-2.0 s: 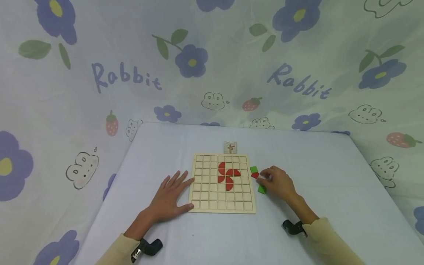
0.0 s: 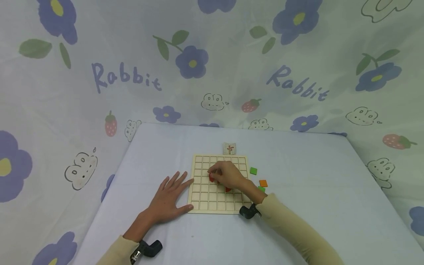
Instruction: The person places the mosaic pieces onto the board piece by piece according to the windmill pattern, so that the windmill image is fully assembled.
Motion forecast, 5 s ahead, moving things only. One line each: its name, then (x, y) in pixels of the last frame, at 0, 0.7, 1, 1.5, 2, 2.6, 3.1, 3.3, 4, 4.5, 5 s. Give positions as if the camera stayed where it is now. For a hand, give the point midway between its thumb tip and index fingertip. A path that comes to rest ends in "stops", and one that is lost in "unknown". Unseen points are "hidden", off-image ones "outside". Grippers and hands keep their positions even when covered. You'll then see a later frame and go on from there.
green square mosaic piece: (254, 171) (254, 171) (254, 171) (254, 171) (254, 171) (254, 171) (254, 171) (254, 171) (254, 171) (253, 173) (236, 179)
right hand: (205, 175) (208, 180) (208, 181) (209, 181) (207, 182) (212, 182) (234, 176) (245, 173) (251, 175) (251, 175) (233, 181)

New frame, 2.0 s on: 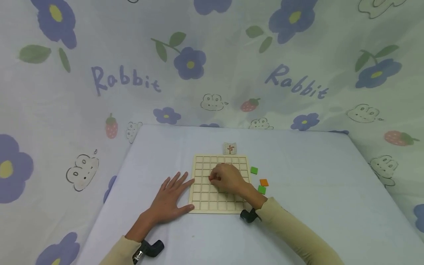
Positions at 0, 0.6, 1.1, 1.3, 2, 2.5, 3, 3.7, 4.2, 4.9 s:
green square mosaic piece: (254, 171) (254, 171) (254, 171) (254, 171) (254, 171) (253, 172) (236, 178) (216, 189) (219, 188) (223, 188)
right hand: (207, 182) (212, 182) (234, 176) (245, 173) (251, 174) (251, 175) (233, 181) (214, 193) (214, 192) (219, 193)

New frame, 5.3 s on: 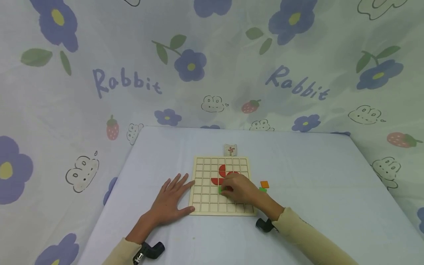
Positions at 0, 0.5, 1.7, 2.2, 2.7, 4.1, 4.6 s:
orange square mosaic piece: (264, 185) (264, 185) (265, 184) (267, 183) (247, 189) (222, 198) (222, 198)
right hand: (218, 195) (220, 196) (262, 190) (263, 188) (242, 193) (218, 205) (233, 199)

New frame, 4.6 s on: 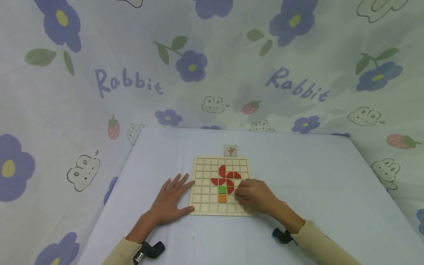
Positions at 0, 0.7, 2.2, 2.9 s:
green square mosaic piece: (262, 192) (262, 193) (237, 202) (223, 209)
right hand: (233, 199) (258, 199) (231, 206) (217, 214)

